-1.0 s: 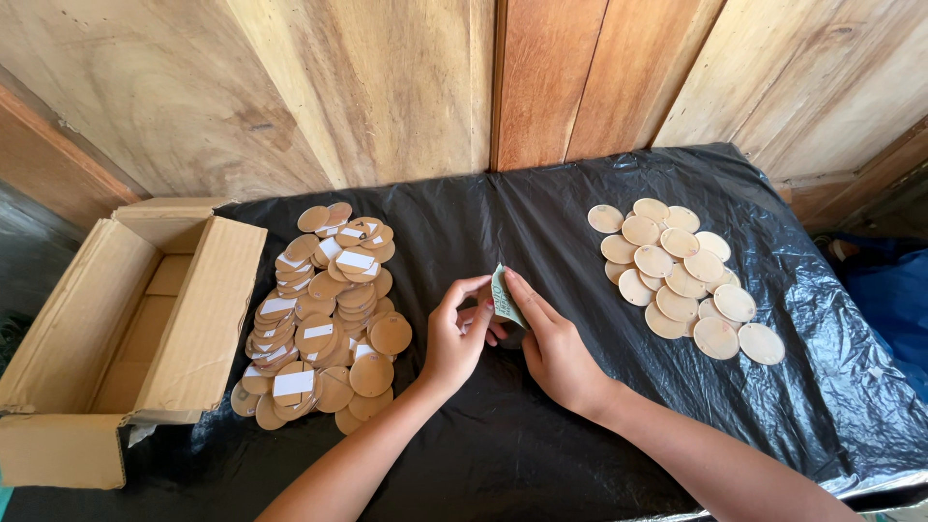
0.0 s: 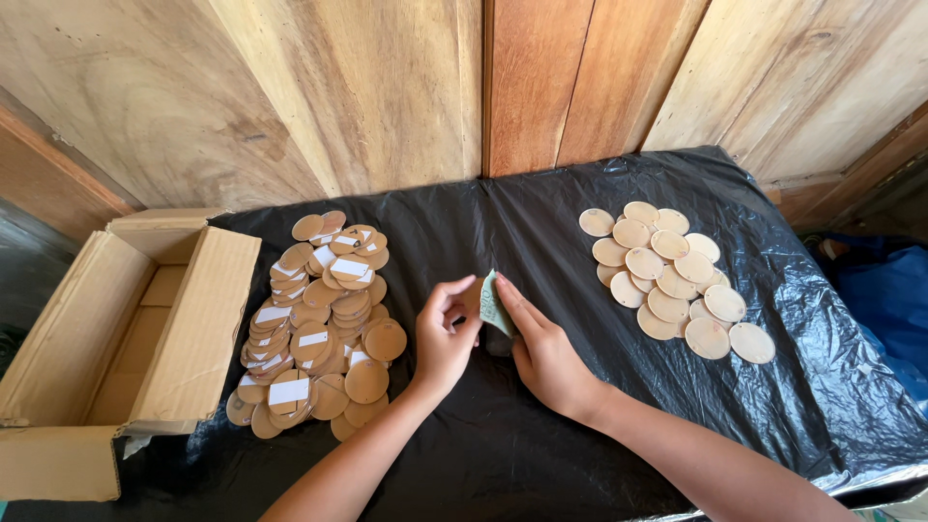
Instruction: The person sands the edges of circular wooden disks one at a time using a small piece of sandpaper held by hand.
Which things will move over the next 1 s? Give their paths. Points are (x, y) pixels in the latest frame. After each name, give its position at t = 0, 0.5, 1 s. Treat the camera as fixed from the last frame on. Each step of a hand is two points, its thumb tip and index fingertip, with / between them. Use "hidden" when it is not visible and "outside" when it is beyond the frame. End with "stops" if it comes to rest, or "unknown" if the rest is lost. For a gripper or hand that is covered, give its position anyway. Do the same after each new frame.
left hand: (485, 305)/(473, 278) (466, 291)/(453, 279) (491, 309)/(484, 285)

